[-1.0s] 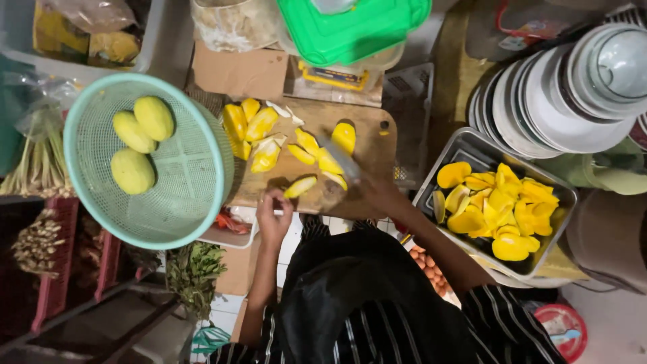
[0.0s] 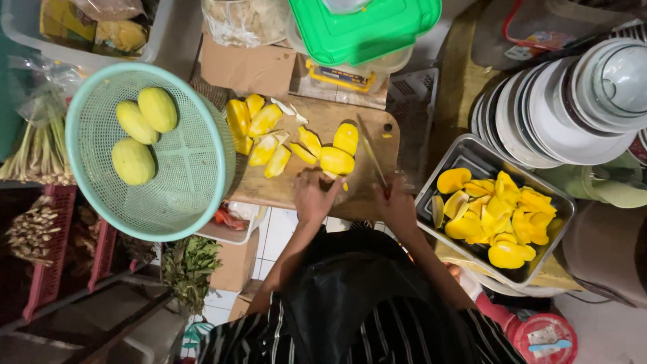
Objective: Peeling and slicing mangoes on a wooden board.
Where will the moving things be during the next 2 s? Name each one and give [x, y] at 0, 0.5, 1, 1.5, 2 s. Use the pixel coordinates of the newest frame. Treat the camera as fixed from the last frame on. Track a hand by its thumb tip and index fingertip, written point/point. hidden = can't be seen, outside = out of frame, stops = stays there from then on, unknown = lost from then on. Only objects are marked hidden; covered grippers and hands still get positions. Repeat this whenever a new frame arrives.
red-handled knife: [377, 168] [368, 164] [363, 142] [377, 143] [377, 143]
bunch of yellow mango slices: [332, 157] [332, 157] [332, 158] [330, 156] [329, 142]
left hand: [342, 181]/[325, 182] [336, 184]/[331, 186] [305, 155]/[319, 131] [313, 157]/[315, 137] [328, 149]/[326, 138]
right hand: [373, 186]/[388, 179] [364, 180]/[385, 171] [362, 156]/[377, 130] [341, 168]/[354, 141] [328, 164]/[343, 131]

